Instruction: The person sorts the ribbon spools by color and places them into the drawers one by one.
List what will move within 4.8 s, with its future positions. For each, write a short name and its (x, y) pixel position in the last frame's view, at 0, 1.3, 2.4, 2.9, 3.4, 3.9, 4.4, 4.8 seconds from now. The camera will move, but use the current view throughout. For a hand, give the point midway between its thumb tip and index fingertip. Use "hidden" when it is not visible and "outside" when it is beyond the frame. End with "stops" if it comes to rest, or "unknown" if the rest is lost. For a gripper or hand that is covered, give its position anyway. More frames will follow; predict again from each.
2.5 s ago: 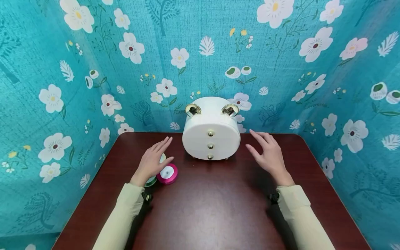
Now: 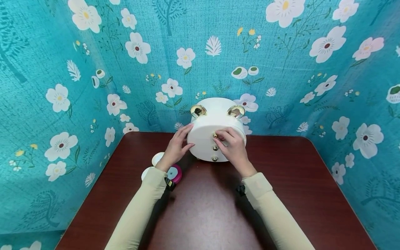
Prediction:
white top drawer with gold knob: (216, 133) (215, 133) (215, 135) (215, 137) (215, 139) (216, 141) stops
right hand: (218, 136) (218, 136) (218, 141) (219, 144) (218, 147) (218, 151) (219, 153) (219, 156)

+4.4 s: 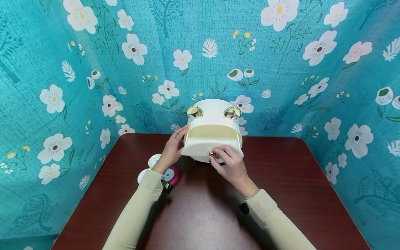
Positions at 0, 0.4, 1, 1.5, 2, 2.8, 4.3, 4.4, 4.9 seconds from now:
left hand: (192, 136) (192, 137) (192, 137) (192, 136) (192, 137) (192, 136) (192, 136) (192, 137) (180, 141)

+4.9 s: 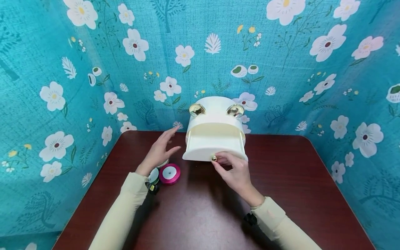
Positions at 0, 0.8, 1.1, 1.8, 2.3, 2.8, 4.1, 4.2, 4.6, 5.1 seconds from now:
green ribbon spool: (152, 176) (152, 176) (152, 176) (150, 175) (150, 175) (149, 171) (159, 148) (159, 147) (163, 145) (174, 141)
left hand: (182, 139) (153, 167) (152, 174) (153, 176) (152, 176) (151, 171) (159, 150) (158, 150) (162, 147) (172, 142)

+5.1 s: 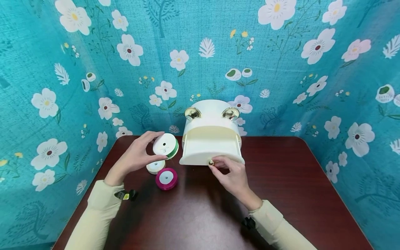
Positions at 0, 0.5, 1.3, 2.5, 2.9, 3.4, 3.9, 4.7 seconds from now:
green ribbon spool: (166, 146) (180, 138) (199, 136) (204, 142) stops
left hand: (168, 146) (183, 138) (203, 137) (207, 142) stops

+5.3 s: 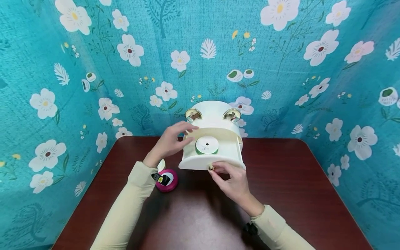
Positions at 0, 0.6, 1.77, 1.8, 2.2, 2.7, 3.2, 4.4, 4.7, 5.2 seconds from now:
white top drawer with gold knob: (212, 153) (212, 152) (212, 152) (212, 152) (212, 151) (212, 149) (211, 147) (212, 144) (212, 144) (212, 141)
left hand: (199, 134) (194, 128) (192, 113) stops
right hand: (214, 170) (215, 169) (215, 169) (215, 169) (215, 167) (216, 163) (215, 160) (215, 153) (215, 151) (215, 148)

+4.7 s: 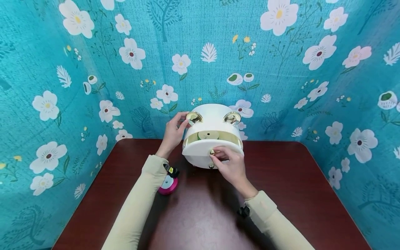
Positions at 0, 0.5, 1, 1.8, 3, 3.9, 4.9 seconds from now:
right hand: (215, 153) (215, 150) (215, 148) (215, 145) (216, 143) (215, 143) (219, 157)

